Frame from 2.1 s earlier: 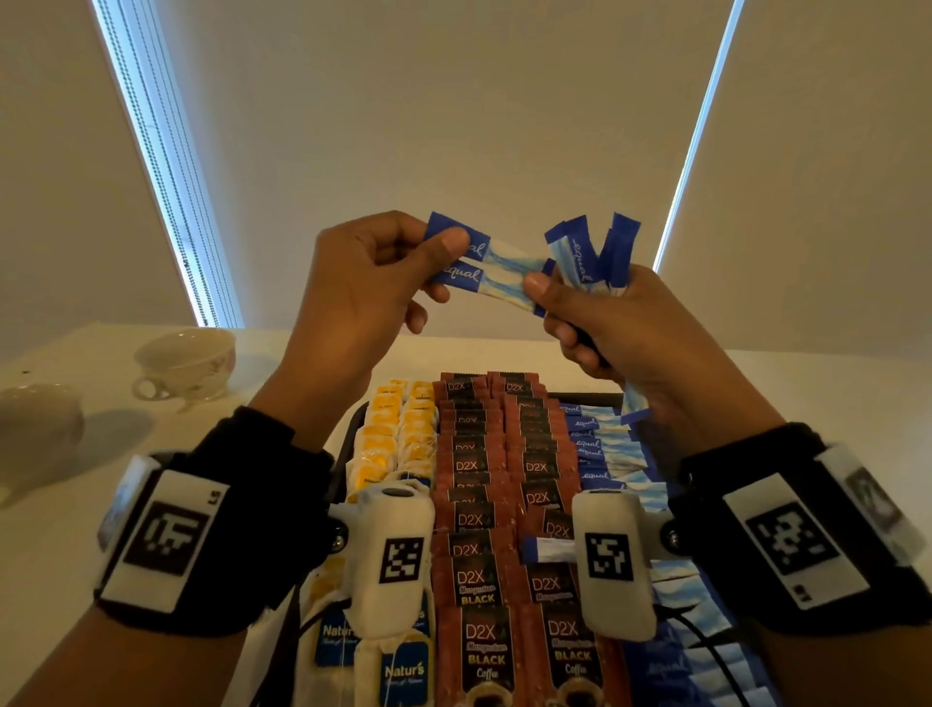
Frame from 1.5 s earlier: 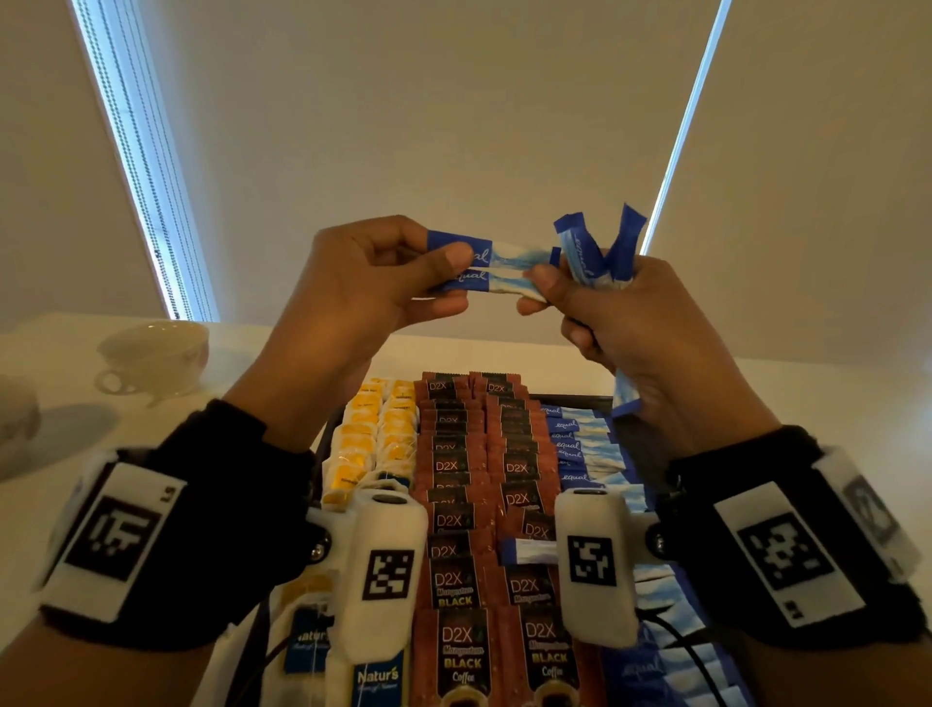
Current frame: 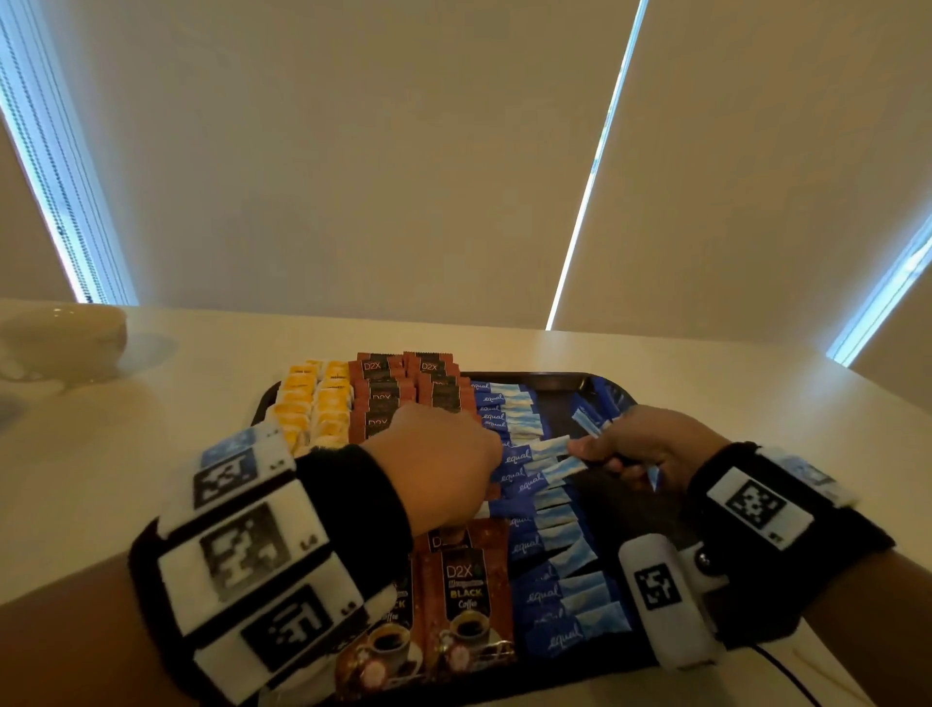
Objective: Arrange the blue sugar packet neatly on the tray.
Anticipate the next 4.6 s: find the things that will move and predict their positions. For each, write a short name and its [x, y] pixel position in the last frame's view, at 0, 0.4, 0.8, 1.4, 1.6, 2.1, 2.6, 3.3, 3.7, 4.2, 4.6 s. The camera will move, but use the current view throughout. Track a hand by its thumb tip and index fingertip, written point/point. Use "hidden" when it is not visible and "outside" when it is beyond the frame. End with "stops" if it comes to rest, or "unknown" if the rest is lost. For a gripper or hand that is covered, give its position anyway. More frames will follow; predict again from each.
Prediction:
pair of blue sugar packets: [536, 462] [543, 452] [552, 497] [526, 487] [522, 474] hidden hidden hidden hidden hidden hidden
blue sugar packet: hidden hidden [453, 288] [464, 337] [459, 332] [431, 334] [413, 352] [420, 319] [401, 325] [407, 377] [409, 344]
bunch of blue sugar packets: [604, 418] [614, 408] [625, 445] [594, 440] [605, 395] [511, 276] [484, 303] [474, 312] [508, 294] [501, 310] [551, 277]
blue sugar packet: hidden hidden hidden hidden hidden hidden hidden hidden [461, 339] [457, 364] [438, 305]
left hand: [473, 498]/[469, 466] [486, 474]/[461, 454] [441, 310]/[431, 309] [453, 360]/[441, 359] [450, 355]/[438, 355] [418, 340]/[410, 336] [441, 347]/[434, 366] [437, 303]/[444, 312] [425, 315]/[427, 323] [447, 382]/[446, 384] [442, 341]/[457, 358]
right hand: [568, 451]/[589, 458] [575, 440]/[597, 448] [587, 485]/[607, 489] [554, 474]/[583, 485] [561, 417]/[573, 443] [458, 272]/[446, 308] [435, 322]/[466, 357] [429, 322]/[452, 364] [451, 314]/[465, 358] [443, 345]/[456, 373] [487, 261]/[451, 295]

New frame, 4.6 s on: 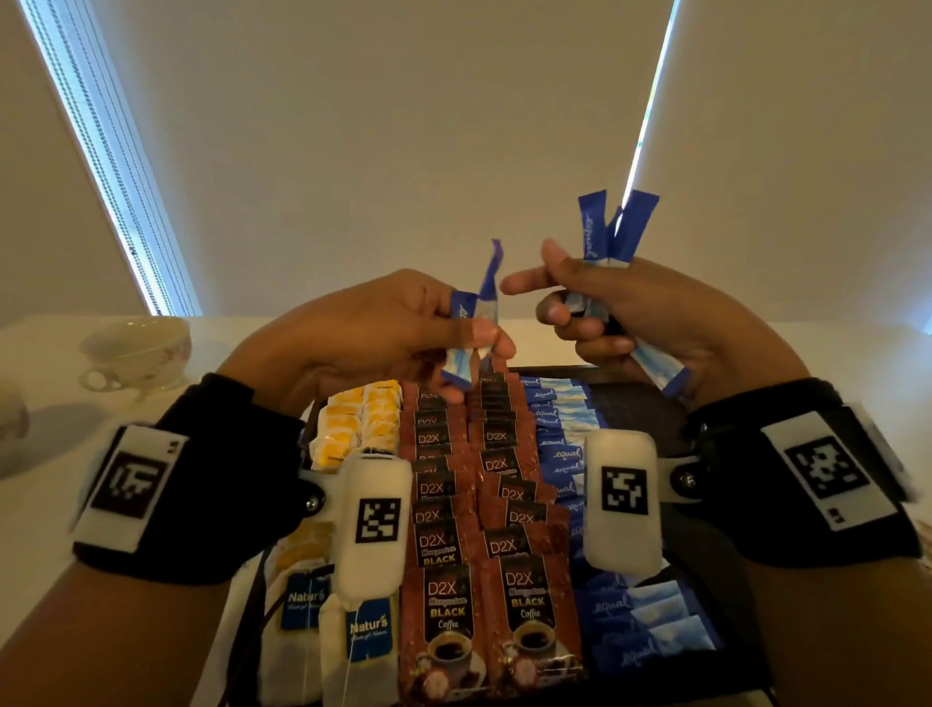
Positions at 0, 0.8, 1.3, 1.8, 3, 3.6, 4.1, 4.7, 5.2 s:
blue sugar packet: [460, 340] [472, 328] [449, 276] [466, 291] [585, 445] [577, 442] hidden hidden hidden
bunch of blue sugar packets: [610, 259] [565, 259] [554, 284] [556, 283] [636, 399] [601, 323] [514, 327] [614, 266] [599, 240]
blue sugar packet: [489, 297] [498, 322] [462, 264] [479, 276] [583, 433] [575, 430] hidden hidden hidden
pair of blue sugar packets: hidden hidden hidden hidden hidden hidden hidden [507, 299] [507, 260]
left hand: [495, 335]/[511, 352] [502, 303]/[484, 342] [457, 255]/[463, 262] [467, 258]/[476, 256] [423, 197]/[427, 195] [458, 232]/[463, 247] [531, 321]/[525, 306] [480, 276]/[477, 294] [477, 257]/[478, 274]
right hand: [539, 247]/[501, 286] [498, 286]/[496, 304] [499, 301]/[490, 330] [504, 302]/[503, 331] [619, 447]/[641, 451] [556, 363]/[565, 386] [456, 375]/[457, 406] [536, 294]/[529, 321] [556, 236]/[550, 259]

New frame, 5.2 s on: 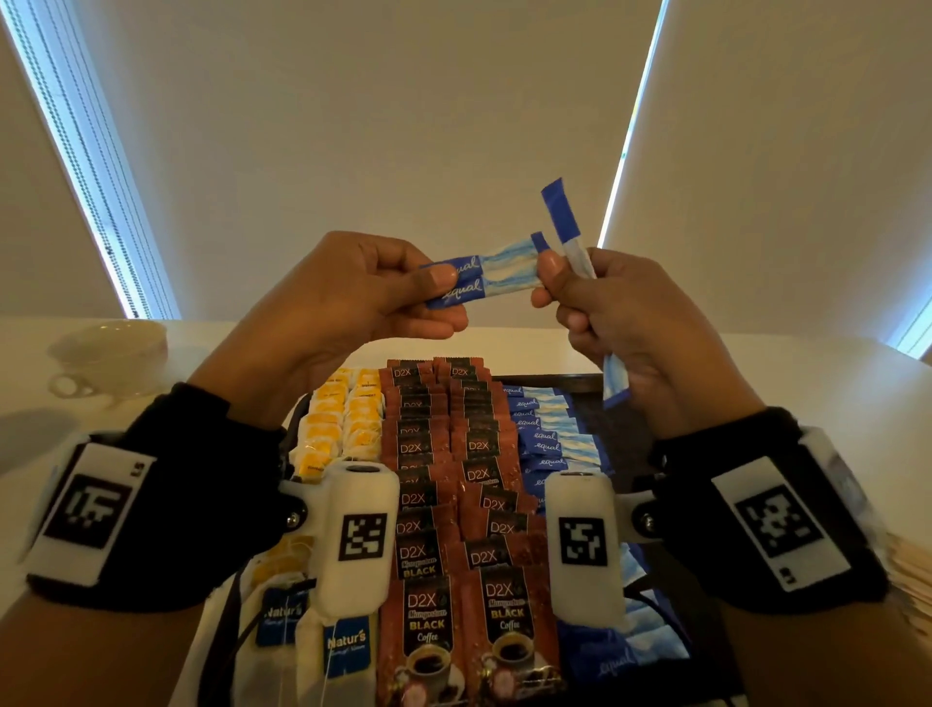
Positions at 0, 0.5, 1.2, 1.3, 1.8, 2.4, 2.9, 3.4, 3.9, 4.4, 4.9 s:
bunch of blue sugar packets: [578, 255] [553, 232] [620, 230] [611, 233] [562, 260] [612, 267] [754, 386] [717, 517] [734, 473] [583, 438] [564, 375]
pair of blue sugar packets: [488, 273] [485, 267] [477, 276] [478, 279] [475, 287] [488, 276] [630, 417] [613, 575] [601, 581] hidden hidden
left hand: [458, 269]/[460, 286] [451, 266]/[454, 276] [445, 265]/[445, 276] [448, 268]/[448, 279] [448, 271]/[444, 283] [460, 264]/[460, 270] [486, 238]/[484, 255] [501, 242]/[491, 256] [527, 306]/[525, 318] [554, 345]/[557, 346] [516, 332]/[527, 301]
right hand: [536, 250]/[531, 273] [562, 219]/[524, 247] [590, 242]/[556, 239] [603, 204]/[569, 244] [519, 242]/[516, 274] [538, 268]/[540, 274] [676, 410]/[683, 420] [670, 569]/[672, 575] [674, 478]/[680, 526] [484, 375]/[498, 440] [655, 163]/[497, 219]

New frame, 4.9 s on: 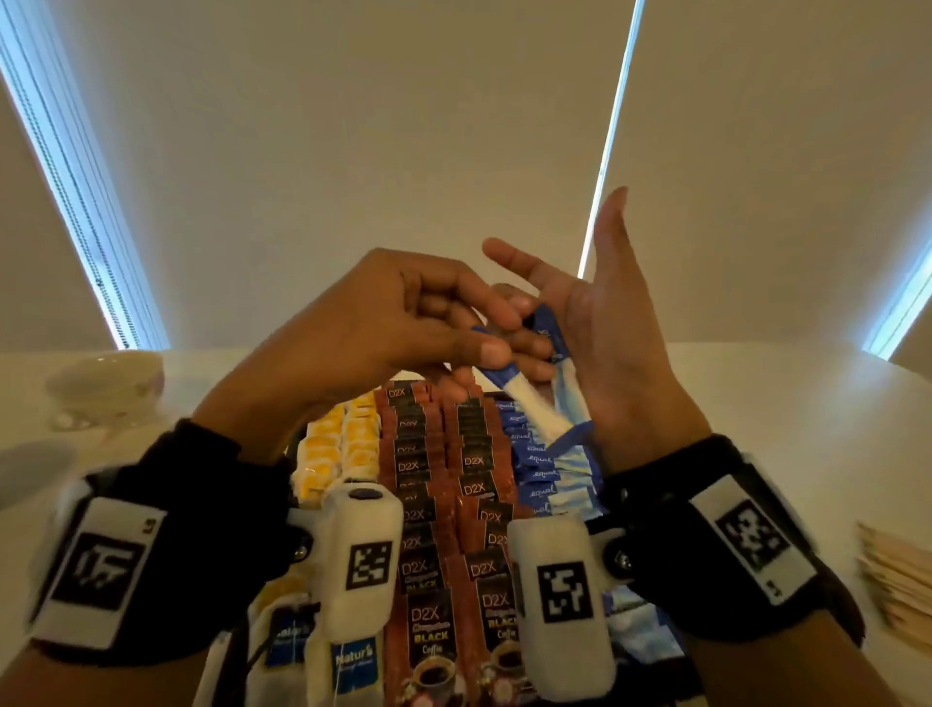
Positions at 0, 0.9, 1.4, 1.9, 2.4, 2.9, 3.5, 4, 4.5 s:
bunch of blue sugar packets: [550, 391] [590, 333] [594, 315] [595, 414] [579, 409] [500, 308] [496, 309] [505, 308] [513, 296]
left hand: [504, 354]/[513, 324] [558, 314]/[557, 309] [546, 314]/[540, 330] [564, 426]/[549, 394] [545, 390]/[522, 381] [481, 320]/[455, 317] [485, 294]/[481, 295] [481, 279]/[491, 294] [508, 318]/[508, 313]
right hand: [622, 198]/[482, 248] [593, 248]/[568, 221] [643, 208]/[587, 220] [558, 221]/[449, 346] [514, 257]/[478, 383] [524, 277]/[517, 295] [528, 282]/[521, 267] [539, 274]/[540, 257] [544, 258]/[554, 235]

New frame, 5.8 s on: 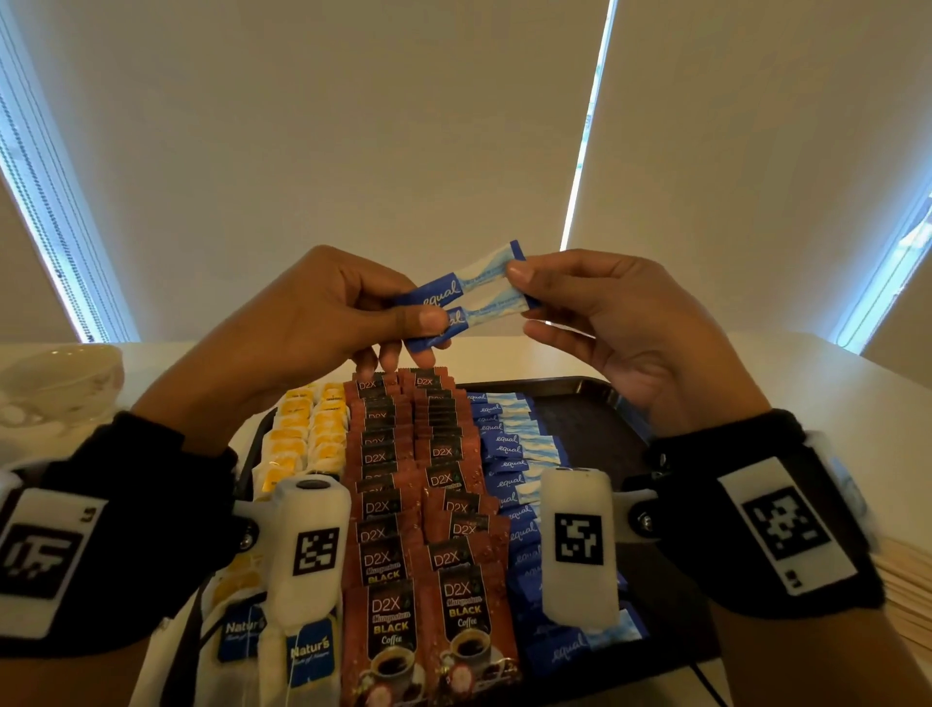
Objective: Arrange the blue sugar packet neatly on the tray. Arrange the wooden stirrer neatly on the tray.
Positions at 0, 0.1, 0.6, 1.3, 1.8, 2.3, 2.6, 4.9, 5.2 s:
bunch of blue sugar packets: [466, 296] [470, 298] [613, 454] [586, 570] [578, 595] [570, 605] [570, 605] [570, 605] hidden
bundle of wooden stirrers: [904, 583] [904, 583] [904, 583] [904, 583] [904, 583] [904, 583] [904, 583] [908, 406] [581, 315]
left hand: [445, 312]/[456, 321] [448, 315]/[459, 323] [427, 238]/[442, 254] [393, 207]/[412, 230] [400, 219]/[418, 247] [400, 239]/[417, 257] [394, 239]/[411, 256] [386, 287]/[406, 299] [438, 237]/[463, 237]
right hand: [512, 266]/[512, 269] [513, 269]/[517, 269] [641, 435]/[648, 435] [626, 567]/[627, 566] [623, 589]/[627, 592] [578, 615]/[569, 591] [617, 625]/[601, 584] [836, 418]/[850, 427] [535, 333]/[536, 332]

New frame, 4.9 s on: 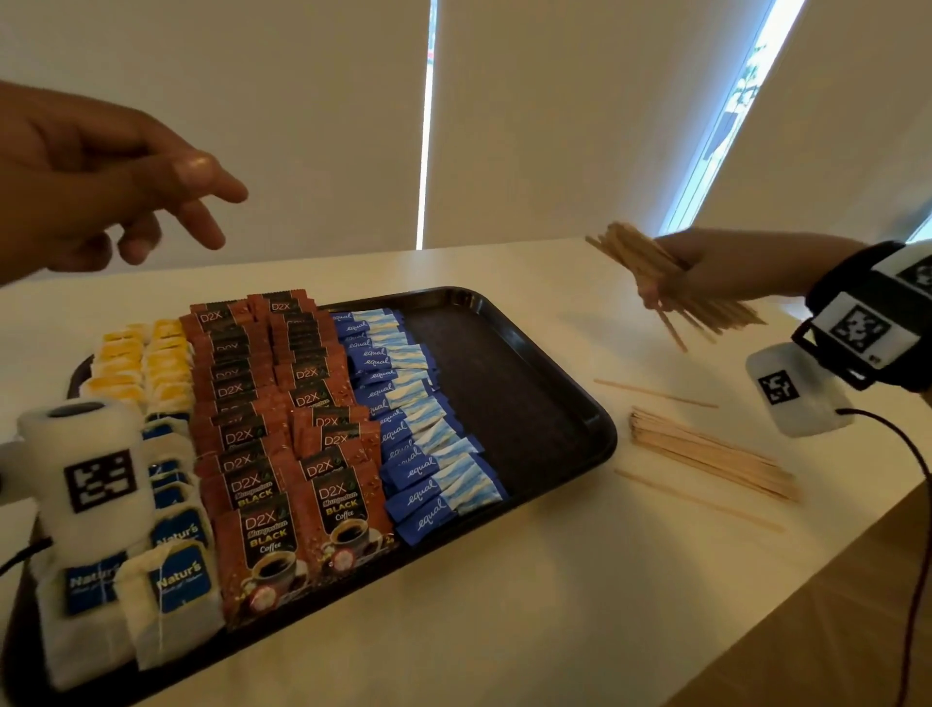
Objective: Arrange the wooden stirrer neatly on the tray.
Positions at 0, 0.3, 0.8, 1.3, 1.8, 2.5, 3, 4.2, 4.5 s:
bundle of wooden stirrers: [676, 278] [363, 183] [105, 145] [352, 248] [391, 258] [219, 179] [194, 161] [198, 212] [183, 207]
left hand: [180, 186]/[222, 206] [219, 116]/[265, 123] [138, 70]/[220, 146] [236, 129]/[268, 228] [217, 136]/[206, 235] [201, 115]/[206, 213] [184, 87]/[210, 161] [258, 277]/[202, 266] [236, 279]/[187, 266]
right hand: [633, 295]/[642, 301] [364, 232]/[362, 230] [145, 206]/[167, 190] [207, 226]/[250, 249] [222, 241]/[194, 161] [246, 201]/[256, 204] [200, 165]/[225, 172] [301, 16]/[214, 89] [300, 24]/[193, 104]

